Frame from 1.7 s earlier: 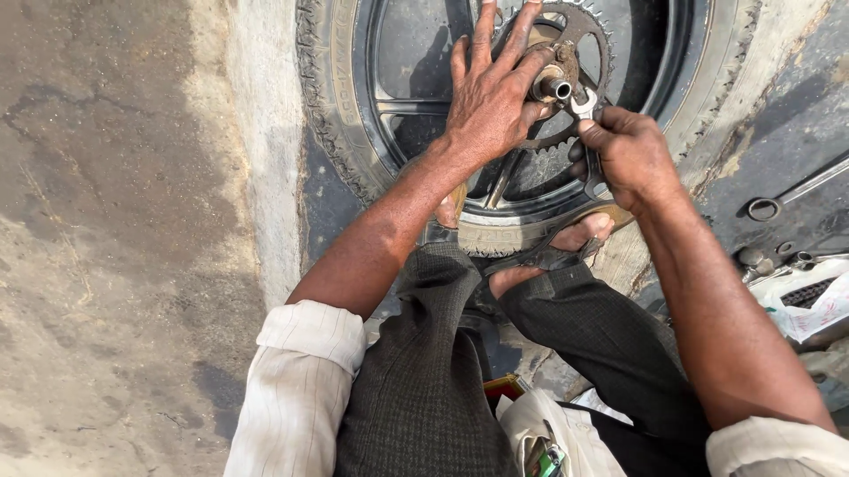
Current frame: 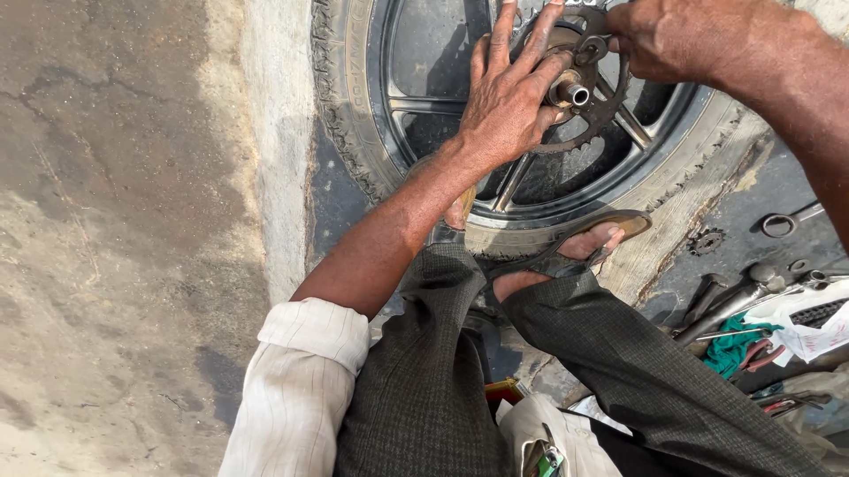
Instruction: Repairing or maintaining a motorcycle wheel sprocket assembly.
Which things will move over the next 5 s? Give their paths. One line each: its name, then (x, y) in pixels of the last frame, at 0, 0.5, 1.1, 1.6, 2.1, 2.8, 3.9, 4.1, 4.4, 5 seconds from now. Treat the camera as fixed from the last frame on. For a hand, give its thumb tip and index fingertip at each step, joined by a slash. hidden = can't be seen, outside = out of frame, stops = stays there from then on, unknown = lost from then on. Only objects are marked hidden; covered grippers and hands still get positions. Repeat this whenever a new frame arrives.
small open-ended steel wrench: (634, 42) (641, 85) (639, 47) (644, 72) (631, 88) (648, 71) (644, 89) (631, 88) (625, 38) (632, 87)
right hand: (631, 49)/(626, 29) (619, 71)/(624, 66) (625, 48)/(630, 38) (620, 60)/(624, 56) (613, 71)/(620, 67) (635, 61)/(642, 55) (627, 73)/(633, 67) (613, 72)/(621, 65) (628, 52)/(630, 40) (609, 73)/(616, 66)

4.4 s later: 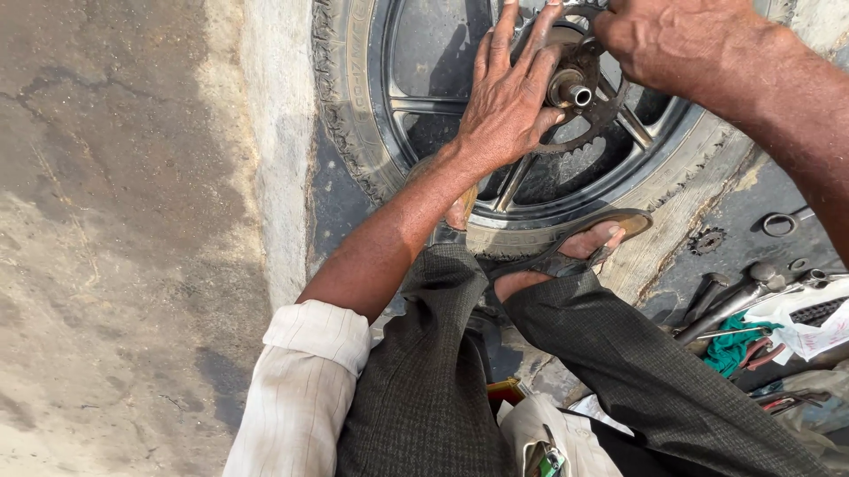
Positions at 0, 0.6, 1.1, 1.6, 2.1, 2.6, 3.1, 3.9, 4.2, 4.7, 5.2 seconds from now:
small open-ended steel wrench: (624, 36) (630, 85) (631, 85) (632, 85) (636, 82) (640, 79) (636, 61) (638, 76) (632, 50) (657, 77) (641, 75)
left hand: (559, 111)/(565, 61) (557, 109)/(575, 58) (561, 112)/(563, 40) (557, 108)/(572, 51) (558, 114)/(559, 43) (562, 107)/(579, 50) (561, 113)/(573, 53) (562, 111)/(584, 56) (565, 110)/(576, 47) (570, 107)/(588, 48) (565, 108)/(585, 53)
right hand: (626, 50)/(629, 38) (607, 72)/(615, 65) (624, 56)/(627, 45) (610, 71)/(616, 65) (618, 52)/(624, 44) (616, 68)/(623, 58) (616, 59)/(627, 51) (616, 70)/(626, 61) (615, 55)/(631, 47) (642, 56)/(653, 46) (613, 68)/(623, 63)

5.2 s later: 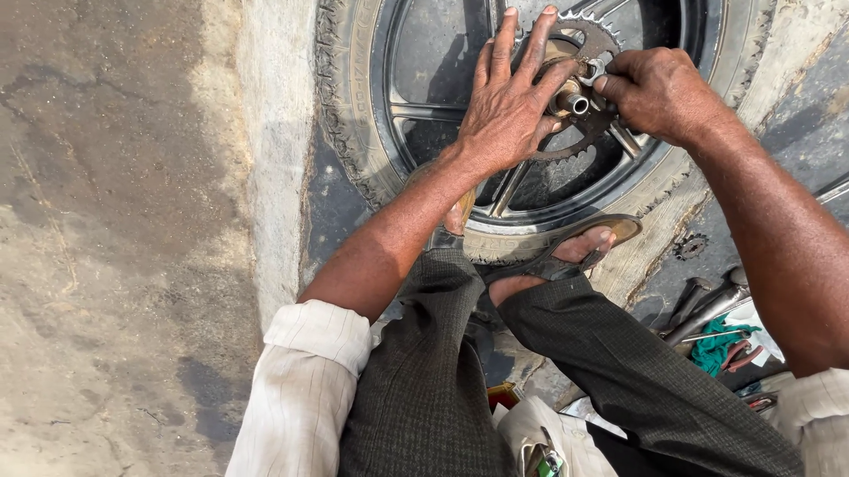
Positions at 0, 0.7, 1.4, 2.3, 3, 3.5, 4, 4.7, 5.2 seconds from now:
left hand: (556, 121)/(575, 70) (556, 118)/(568, 58) (555, 118)/(559, 50) (556, 121)/(557, 56) (554, 122)/(553, 58) (552, 125)/(553, 57) (559, 121)/(558, 54) (549, 130)/(558, 60) (545, 56)/(555, 14)
right hand: (601, 85)/(610, 80) (617, 88)/(626, 85) (612, 63)/(628, 43) (598, 79)/(610, 64) (605, 85)/(613, 76) (604, 78)/(602, 63) (613, 82)/(624, 72) (604, 75)/(604, 63) (597, 87)/(613, 86)

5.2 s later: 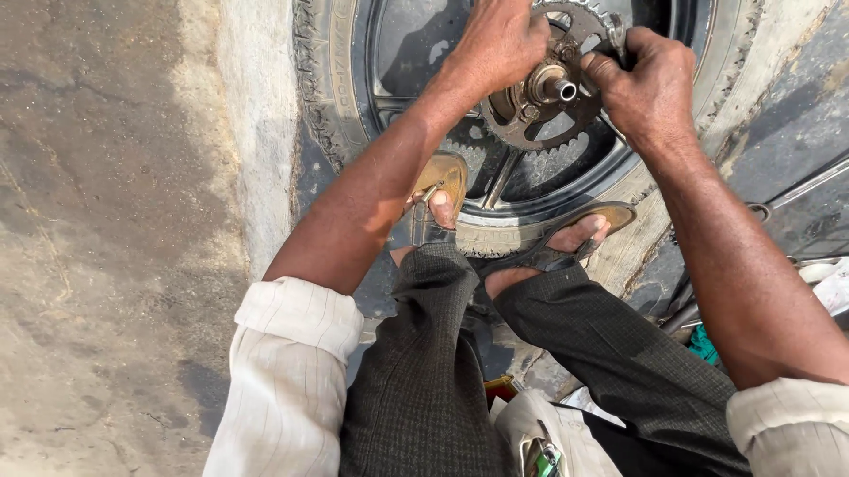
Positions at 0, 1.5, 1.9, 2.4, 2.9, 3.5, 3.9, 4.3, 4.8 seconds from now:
small open-ended steel wrench: (618, 77) (619, 77) (606, 97) (609, 79) (589, 118) (567, 158) hidden hidden hidden
left hand: (533, 34)/outside (551, 59)/(572, 34) (544, 69)/(556, 50) (550, 77)/(559, 31) (514, 85)/(529, 66) (515, 108)/(566, 52) (562, 76)/outside (639, 111)/(804, 9) outside
right hand: (588, 62)/(604, 60) (598, 59)/(602, 53) (591, 81)/(596, 77) (580, 73)/(591, 67) (594, 71)/(591, 65) (564, 125)/(555, 134) (576, 107)/(573, 117) (555, 108)/(518, 134) (707, 349)/(642, 286)

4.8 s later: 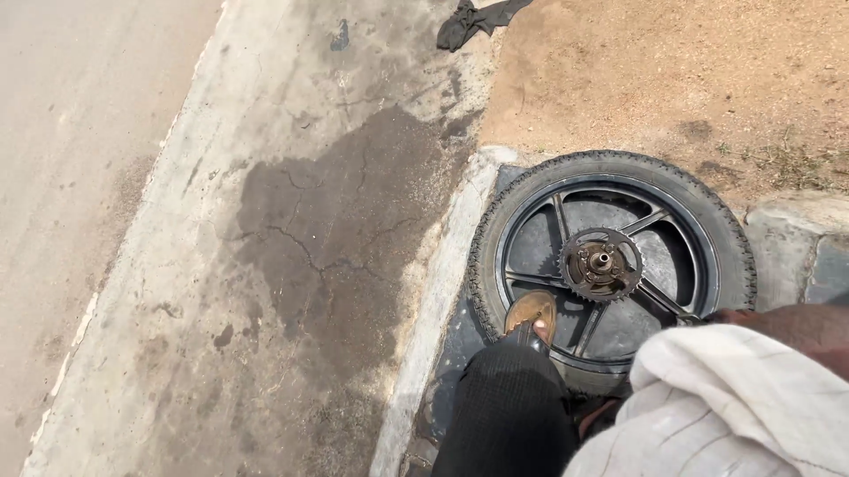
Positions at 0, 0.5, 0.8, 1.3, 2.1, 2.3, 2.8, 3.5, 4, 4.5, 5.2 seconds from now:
small open-ended steel wrench: hidden hidden hidden (657, 275) (616, 236) (643, 226) (651, 218) (625, 228) (624, 243) (595, 245) (574, 228)
left hand: (567, 111)/(598, 75) (573, 142)/(593, 103) (721, 115)/(734, 82) (665, 167)/(671, 159) (601, 213)/(617, 191) (601, 213)/(617, 193) (597, 213)/(612, 191) (603, 254)/(605, 243) (591, 232)/(592, 225) (575, 230)/(585, 223) (556, 210)/(564, 205)
right hand: (621, 177)/(609, 187) (551, 233)/(543, 221) (580, 233)/(574, 215) (652, 273)/(657, 263) (618, 221)/(612, 226) (629, 218)/(629, 221) (638, 219)/(643, 217) (621, 217)/(616, 223) (619, 232)/(613, 239) (595, 232)/(588, 239) (585, 216)/(575, 219)

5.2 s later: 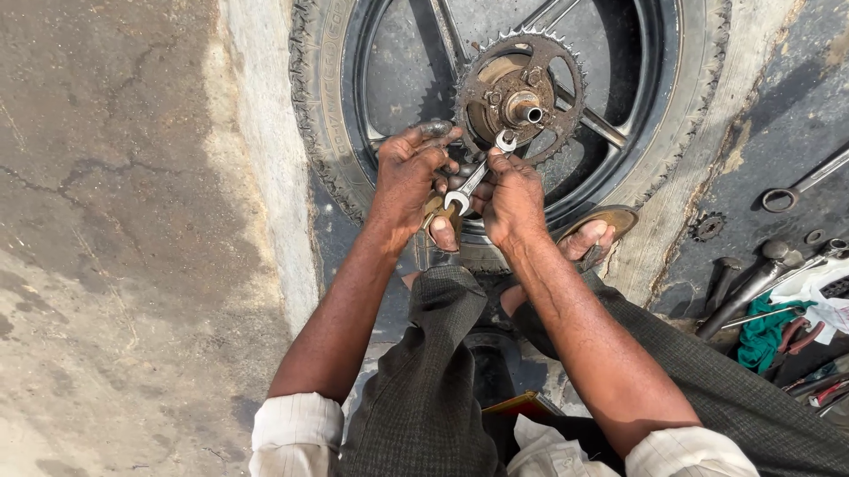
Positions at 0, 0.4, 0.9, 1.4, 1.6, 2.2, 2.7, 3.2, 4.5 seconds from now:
small open-ended steel wrench: (480, 174) (567, 157) (538, 165) (527, 182) (558, 186) (792, 353) (698, 425) (663, 396) hidden
white plastic tool bag: (624, 421) (624, 421) (624, 421) (624, 421) (624, 421) (624, 421) (624, 421) (631, 360) (631, 338)
left hand: (445, 157)/(454, 132) (488, 164)/(487, 141) (490, 149)/(485, 131) (481, 145)/(481, 137) (491, 153)/(495, 138) (447, 102)/(459, 73) (386, 126)/(388, 77) (778, 169)/(796, 123) outside
right hand: (493, 148)/(478, 154) (540, 155)/(546, 154) (517, 153)/(520, 147) (518, 166)/(514, 168) (554, 168)/(558, 166) (770, 347)/(766, 348) (695, 428)/(707, 420) (647, 397)/(644, 387) (677, 388)/(672, 385)

